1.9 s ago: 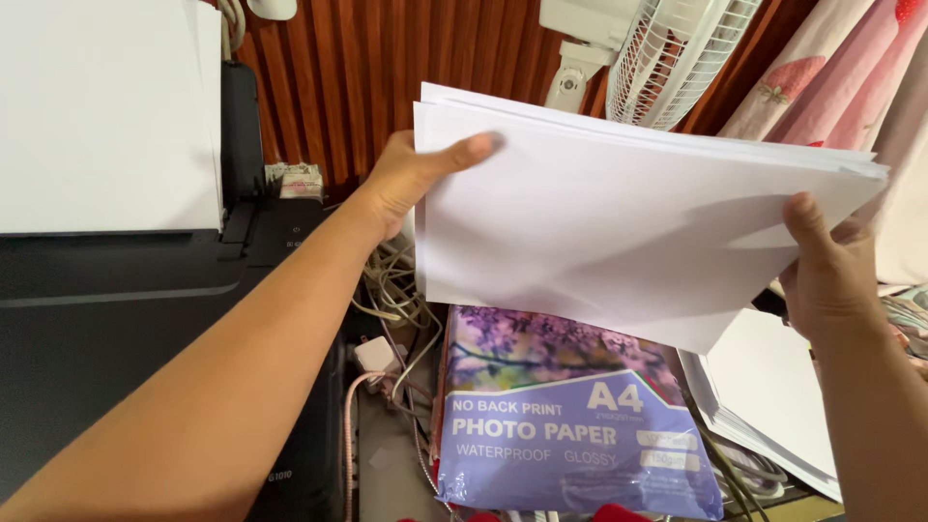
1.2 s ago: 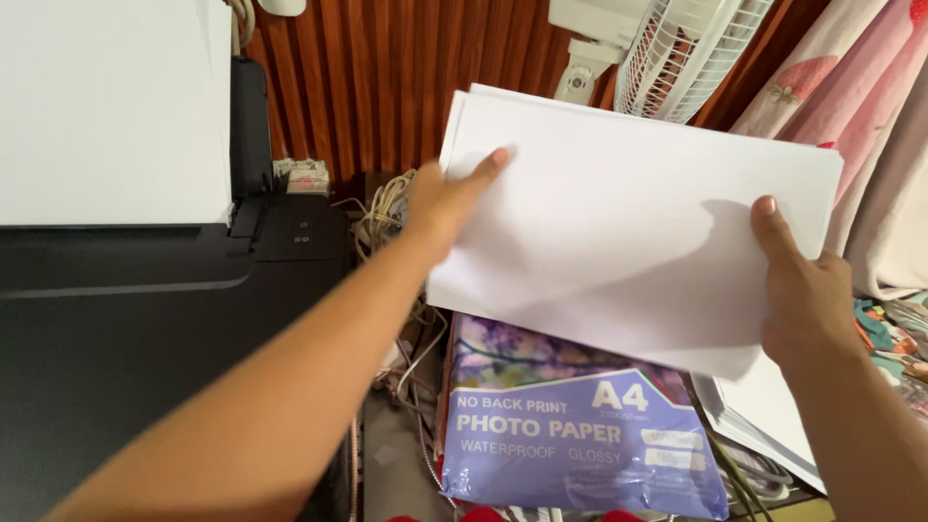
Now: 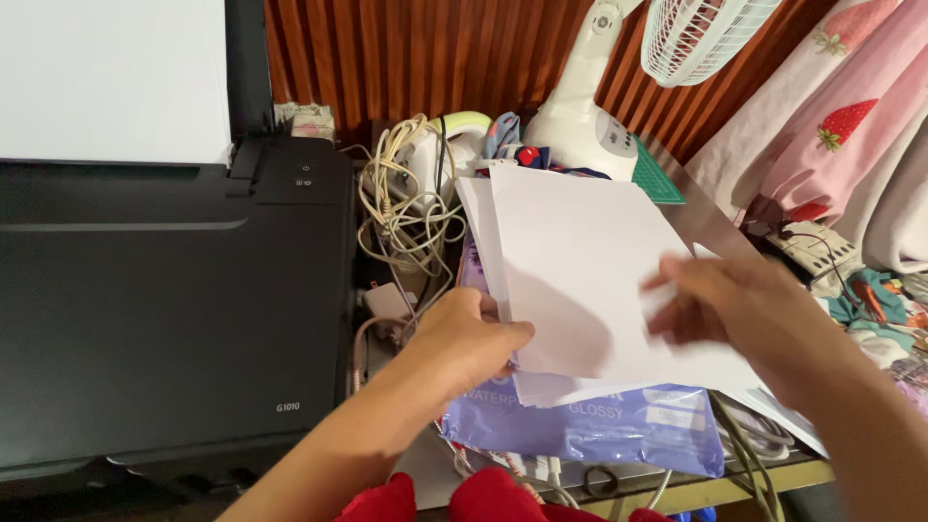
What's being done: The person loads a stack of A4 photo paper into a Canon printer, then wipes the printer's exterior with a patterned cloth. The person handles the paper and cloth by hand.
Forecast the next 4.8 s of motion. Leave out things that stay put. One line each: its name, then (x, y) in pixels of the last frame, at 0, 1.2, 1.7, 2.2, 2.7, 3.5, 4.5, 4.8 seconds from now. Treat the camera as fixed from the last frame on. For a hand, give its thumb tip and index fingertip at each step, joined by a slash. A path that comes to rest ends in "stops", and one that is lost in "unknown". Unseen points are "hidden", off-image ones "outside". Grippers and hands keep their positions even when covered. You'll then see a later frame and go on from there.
thick stack of white paper: (587, 283) (597, 281) (596, 281) (600, 282) (601, 285) (603, 285) (603, 281) (610, 274)
left hand: (526, 330)/(512, 321) (554, 253)/(546, 257) (535, 256)/(536, 271) (528, 269)/(520, 246) (576, 262)/(546, 282) (577, 265)/(559, 277) (557, 275)/(544, 286) (542, 246)/(536, 253)
right hand: (679, 267)/(657, 297) (585, 256)/(573, 267) (582, 257)/(583, 267) (585, 254)/(588, 265) (589, 255)/(588, 266) (589, 258)/(585, 264) (599, 251)/(597, 264) (559, 280)/(590, 271)

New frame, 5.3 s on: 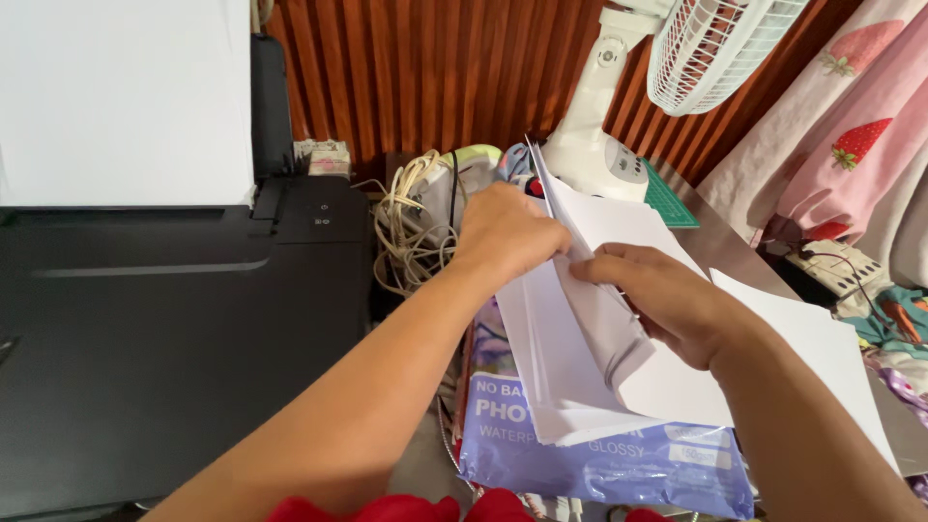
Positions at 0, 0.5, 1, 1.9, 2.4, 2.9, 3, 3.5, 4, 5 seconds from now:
thick stack of white paper: (616, 312) (604, 314) (557, 317) (499, 339) stops
thin stack of white paper: (123, 101) (123, 101) (123, 101) (123, 101) (123, 101) outside outside outside outside outside
few white paper sheets: (558, 276) (522, 290) (140, 79) (81, 110) (56, 168) (78, 86) (80, 84) hidden hidden hidden
left hand: (563, 249)/(540, 252) (500, 227)/(489, 226) outside (10, 106)/(15, 98) outside outside outside outside outside/(8, 115) outside
right hand: (581, 272)/(573, 287) (537, 292)/(565, 295) (517, 334)/(533, 326) (211, 122)/(270, 62) (160, 165)/(78, 95) (180, 85)/(202, 97) (199, 60)/(226, 74) (208, 95)/(210, 85) (174, 109)/(184, 108) (219, 167)/(195, 214)

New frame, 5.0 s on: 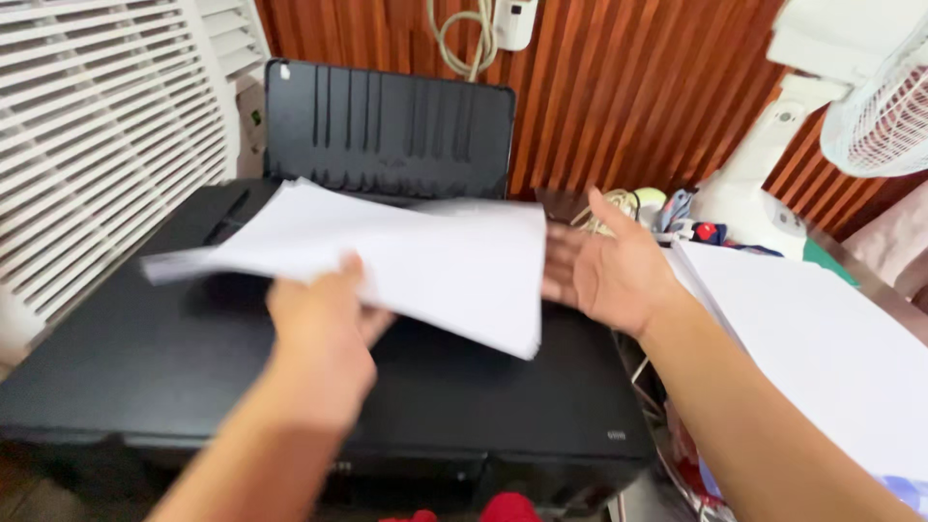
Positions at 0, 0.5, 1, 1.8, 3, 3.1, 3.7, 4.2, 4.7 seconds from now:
thin stack of white paper: (399, 261) (443, 321) (447, 307) (461, 175) (471, 228) (477, 241) (463, 321) (417, 372) (416, 359)
left hand: (354, 261)/(332, 233) (248, 294)/(246, 300) (325, 248)/(275, 250) (232, 101)/(221, 64) (315, 239)/(285, 205) (318, 259)/(299, 226) (438, 254)/(414, 247) (515, 296)/(520, 295) (537, 317)/(533, 312)
right hand: (587, 193)/(527, 228) (574, 276)/(571, 283) (554, 262)/(555, 239) (675, 138)/(662, 113) (623, 244)/(629, 211) (612, 252)/(619, 227) (584, 295)/(600, 269) (571, 299)/(527, 303) (598, 321)/(563, 323)

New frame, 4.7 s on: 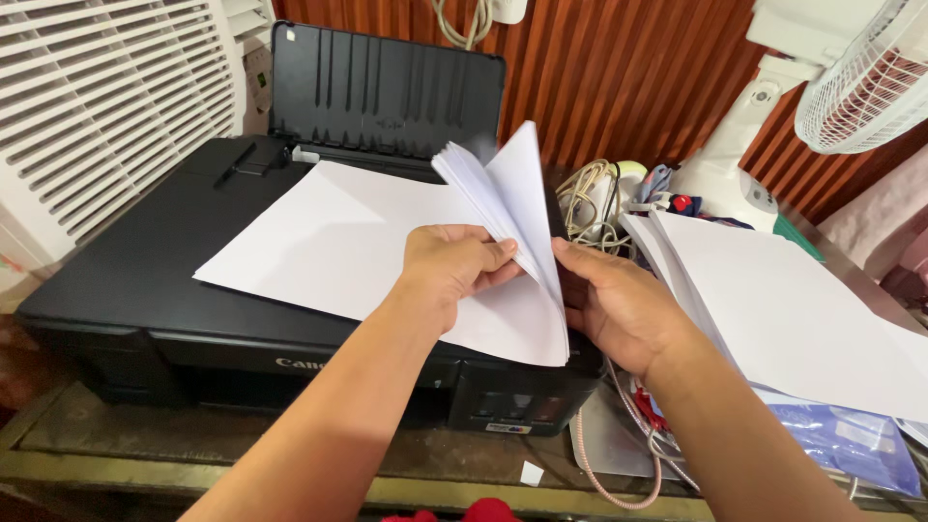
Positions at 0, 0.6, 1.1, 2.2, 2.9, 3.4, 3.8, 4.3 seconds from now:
thin stack of white paper: (399, 258) (402, 246) (392, 255) (439, 154) (453, 178) (469, 266) (503, 257) (508, 262)
left hand: (509, 244)/(507, 243) (520, 229)/(503, 245) (448, 152)/(461, 185) (300, 95)/(281, 103) (305, 163)/(305, 168) (373, 208)/(384, 198) (372, 170)/(406, 184) (389, 191)/(398, 197)
right hand: (561, 244)/(533, 252) (572, 218)/(543, 228) (518, 262)/(524, 251) (585, 169)/(604, 127) (583, 173)/(600, 152) (464, 150)/(437, 189) (443, 198)/(431, 205) (426, 198)/(422, 209)

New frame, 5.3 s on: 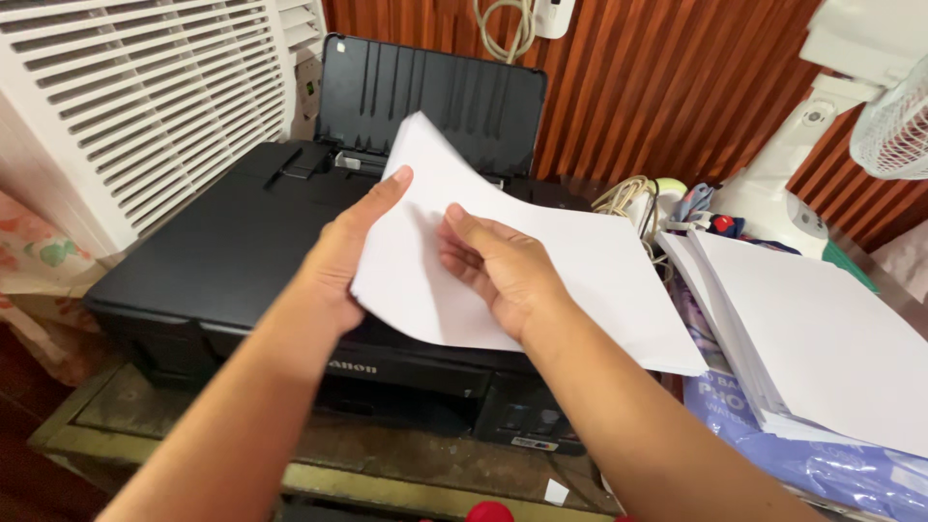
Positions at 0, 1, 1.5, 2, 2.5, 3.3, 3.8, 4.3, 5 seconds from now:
thin stack of white paper: (522, 268) (523, 162) (538, 81) (579, 88) (898, 272) (612, 230) stops
navy patterned cloth: (710, 218) (710, 218) (710, 218) (710, 218) (721, 204) (732, 191) (513, 206) (500, 182) (527, 200)
left hand: (414, 200)/(421, 218) (460, 149)/(455, 121) (463, 104)/(446, 74) (499, 112)/(481, 67) (749, 298)/(728, 274) (680, 239)/(678, 232) (414, 195)/(420, 190) (378, 215)/(381, 209) (382, 198)/(394, 197)
right hand: (456, 212)/(445, 227) (609, 141)/(601, 133) (611, 117)/(632, 74) (645, 144)/(671, 111) outside (722, 157)/(733, 155) (505, 193)/(506, 195) (480, 176)/(477, 152) (465, 178)/(494, 163)

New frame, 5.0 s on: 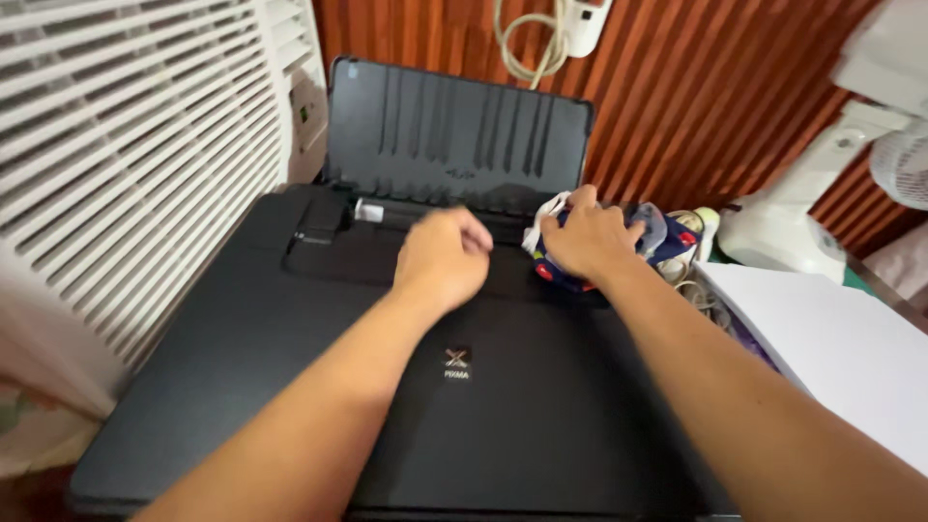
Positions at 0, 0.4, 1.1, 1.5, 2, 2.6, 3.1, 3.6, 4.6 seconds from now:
navy patterned cloth: (602, 244) (604, 254) (560, 239) (404, 232) (628, 257) (624, 242) (603, 319) (429, 281) (483, 269)
left hand: (467, 250)/(481, 249) (330, 133)/(335, 116) (319, 133)/(319, 111) (320, 133)/(323, 119) (321, 132)/(328, 113) (326, 137)/(332, 120) (320, 135)/(334, 118) (329, 136)/(331, 122) (326, 139)/(324, 121)
right hand: (550, 223)/(578, 205) (531, 257)/(566, 236) (514, 241)/(546, 241) (306, 241)/(357, 176) (570, 258)/(609, 225) (573, 241)/(619, 221) (540, 332)/(570, 289) (356, 214)/(412, 194) (397, 210)/(422, 200)

